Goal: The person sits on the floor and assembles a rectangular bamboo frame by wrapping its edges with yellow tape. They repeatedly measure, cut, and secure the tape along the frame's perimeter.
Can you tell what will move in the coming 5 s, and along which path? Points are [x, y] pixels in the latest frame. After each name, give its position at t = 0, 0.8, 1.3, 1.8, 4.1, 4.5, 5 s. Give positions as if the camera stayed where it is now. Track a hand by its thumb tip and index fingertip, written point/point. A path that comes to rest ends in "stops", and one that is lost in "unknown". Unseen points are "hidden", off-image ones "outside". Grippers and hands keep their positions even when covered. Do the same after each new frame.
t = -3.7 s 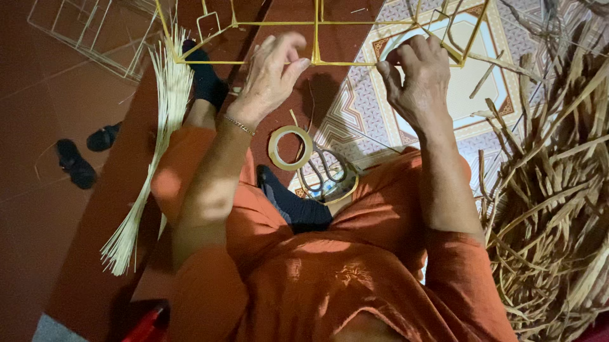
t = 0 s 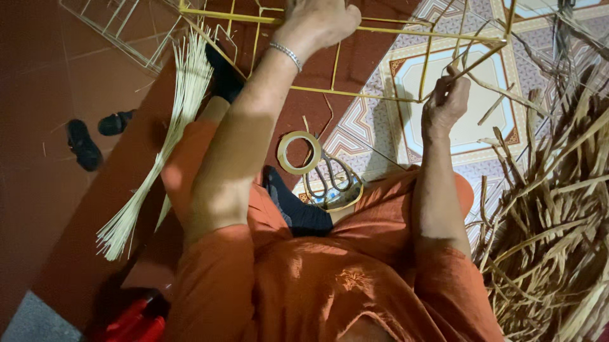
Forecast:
yellow-taped rectangular frame: [343, 43] [356, 49] [356, 36] [362, 12] outside outside [458, 47]
pale rectangular box frame: [124, 24] [124, 24] hidden hidden [115, 9] outside [273, 40]
pale rectangular box frame: [128, 24] [128, 24] hidden hidden [135, 22] [220, 18] [270, 38]
left hand: [350, 6]/[340, 14] [329, 37]/[333, 30] [369, 21]/[371, 15] [326, 35]/[320, 30] outside/[47, 14] outside [259, 50]/[254, 61]
right hand: [446, 75]/[447, 72] [443, 98]/[450, 73] [536, 92]/[504, 63] [541, 73]/[530, 58] [588, 87]/[580, 82] [539, 52]/[531, 45] [454, 73]/[451, 75]

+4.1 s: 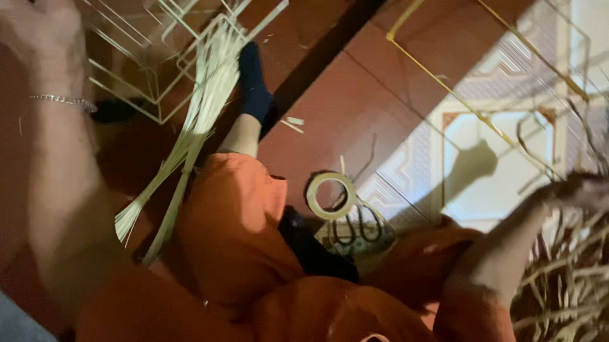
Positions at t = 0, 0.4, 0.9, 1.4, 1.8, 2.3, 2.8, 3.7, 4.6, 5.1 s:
yellow-taped rectangular frame: [514, 66] [569, 83] [573, 171] stops
pale rectangular box frame: [167, 38] [325, 70] [375, 130] [400, 107] [426, 134] [434, 136] [441, 202] [287, 115] [501, 178] [488, 164]
pale rectangular box frame: [176, 38] [294, 65] [359, 113] [406, 116] [425, 143] [438, 139] [458, 172] [500, 208] outside outside
left hand: outside/[58, 2] [170, 7]/[176, 13] [333, 112]/[322, 119] [473, 191]/[489, 179] [365, 109]/[373, 90] [311, 73]/[308, 84] [195, 125]/[220, 123] [12, 138]/[45, 178] [313, 67]/[328, 72] [336, 58]/[344, 67]
right hand: outside [597, 137]/[587, 123] [503, 136]/[497, 134] [508, 197]/[480, 174] [502, 195]/[500, 176] [504, 216]/[533, 192] outside [598, 308]/[567, 283] outside outside

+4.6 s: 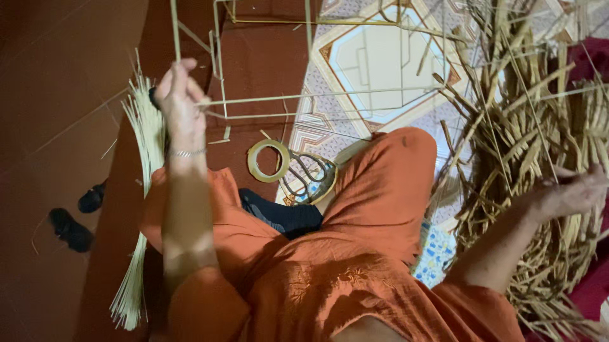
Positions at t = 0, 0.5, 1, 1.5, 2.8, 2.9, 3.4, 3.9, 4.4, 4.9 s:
pale rectangular box frame: [319, 52] [331, 55] [325, 72] [327, 86] stops
pale rectangular box frame: [533, 85] [542, 87] [525, 102] [505, 127] stops
roll of yellow tape: [268, 161] [268, 161] [268, 161] [268, 161] [243, 138] [249, 135] [280, 124] [308, 131] [336, 134] [343, 140]
dark metal scissors: [304, 176] [304, 176] [304, 176] [304, 176] [297, 174] [289, 180] [292, 187] stops
left hand: [173, 63]/[192, 62] [198, 51]/[215, 56] [217, 70]/[225, 67] [253, 148]/[251, 146] [216, 150]/[234, 143] [216, 149]/[235, 142] [245, 146]/[262, 133] [266, 140]/[271, 123] [310, 154]/[312, 134] [313, 150]/[319, 139]
right hand: [608, 175]/[608, 159] [606, 167]/[603, 158] [608, 193]/outside [328, 168]/[330, 168] [307, 165]/[304, 158] [296, 175]/[290, 167] [329, 148]/[326, 133] [354, 132]/[349, 136] [385, 125]/[379, 129] [389, 130]/[384, 126]

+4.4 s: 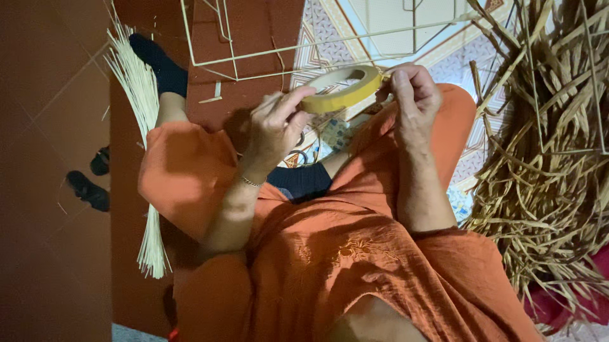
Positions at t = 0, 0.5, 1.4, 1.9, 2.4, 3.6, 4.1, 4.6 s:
roll of yellow tape: [340, 88] [346, 96] [340, 102] [334, 104] [336, 107] [365, 61] [364, 59] [360, 59]
left hand: [311, 113]/[311, 89] [311, 111]/[320, 95] [325, 134]/[322, 116] [324, 144]/[320, 121] [323, 142]/[320, 120] [381, 59]/[375, 52] [375, 61]/[369, 52] [370, 61]/[364, 53]
right hand: [400, 73]/[392, 79] [404, 79]/[398, 76] [398, 79]/[405, 61] [387, 80]/[381, 74] [389, 78]/[389, 82] [455, 22]/[452, 25] [450, 18]/[456, 16] [452, 19]/[432, 26]

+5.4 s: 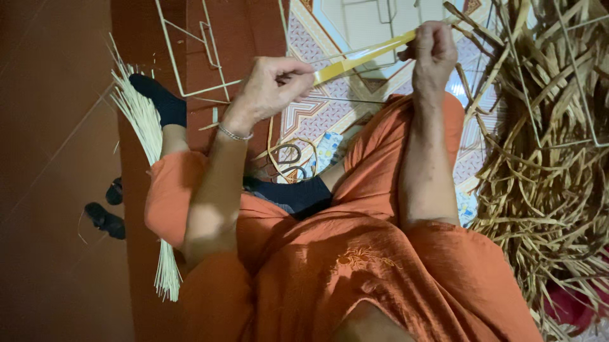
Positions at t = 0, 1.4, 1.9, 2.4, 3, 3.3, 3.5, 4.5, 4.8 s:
pale rectangular box frame: [300, 38] [300, 38] [300, 38] [315, 48] [307, 37] stops
roll of yellow tape: [312, 76] [212, 124] [207, 115] [224, 116] [240, 142] [249, 145] [253, 142] stops
left hand: [309, 77]/[314, 73] [222, 117]/[210, 124] [220, 106]/[203, 96] [233, 112]/[229, 114] [257, 139]/[254, 140] [263, 143]/[263, 137] [265, 144]/[262, 142] [261, 144]/[261, 144] [260, 144]/[262, 141]
right hand: [424, 26]/[418, 31] outside/[475, 8] outside [481, 3]/[467, 16] outside outside [436, 30]/[440, 31] [410, 33]/[416, 31] [421, 24]/[427, 15]

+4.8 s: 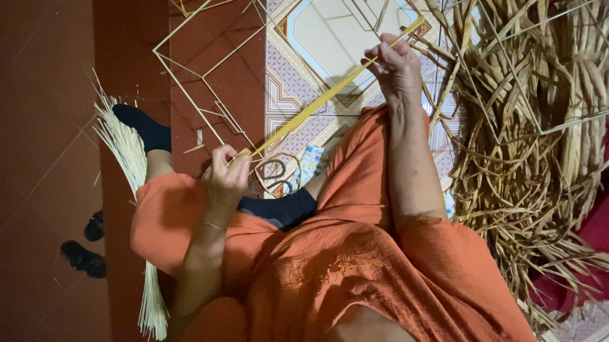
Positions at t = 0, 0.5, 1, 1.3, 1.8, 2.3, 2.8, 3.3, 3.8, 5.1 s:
pale rectangular box frame: [284, 57] [283, 56] [288, 65] [289, 65] [294, 69] [302, 72] [302, 65] [301, 55] [289, 49] [262, 101]
roll of yellow tape: [238, 157] [238, 158] [240, 158] [242, 157] [242, 155] [245, 155] [248, 154] [249, 153] [244, 152] [346, 128]
left hand: [245, 159]/[247, 156] [245, 160]/[246, 158] [248, 160]/[248, 158] [250, 157]/[250, 155] [252, 156]/[250, 153] [255, 154]/[252, 153] [256, 155]/[254, 152] [257, 154]/[254, 154] [252, 152]/[247, 154] [348, 149]/[340, 123]
right hand: [382, 45]/[386, 38] [403, 28]/[400, 38] [392, 42]/[382, 59] [346, 89]/[345, 73] [344, 85]/[344, 85] [322, 101]/[320, 97] [316, 109]/[314, 103] [315, 109]/[319, 103] [319, 81]/[323, 70] [349, 105]/[340, 111]

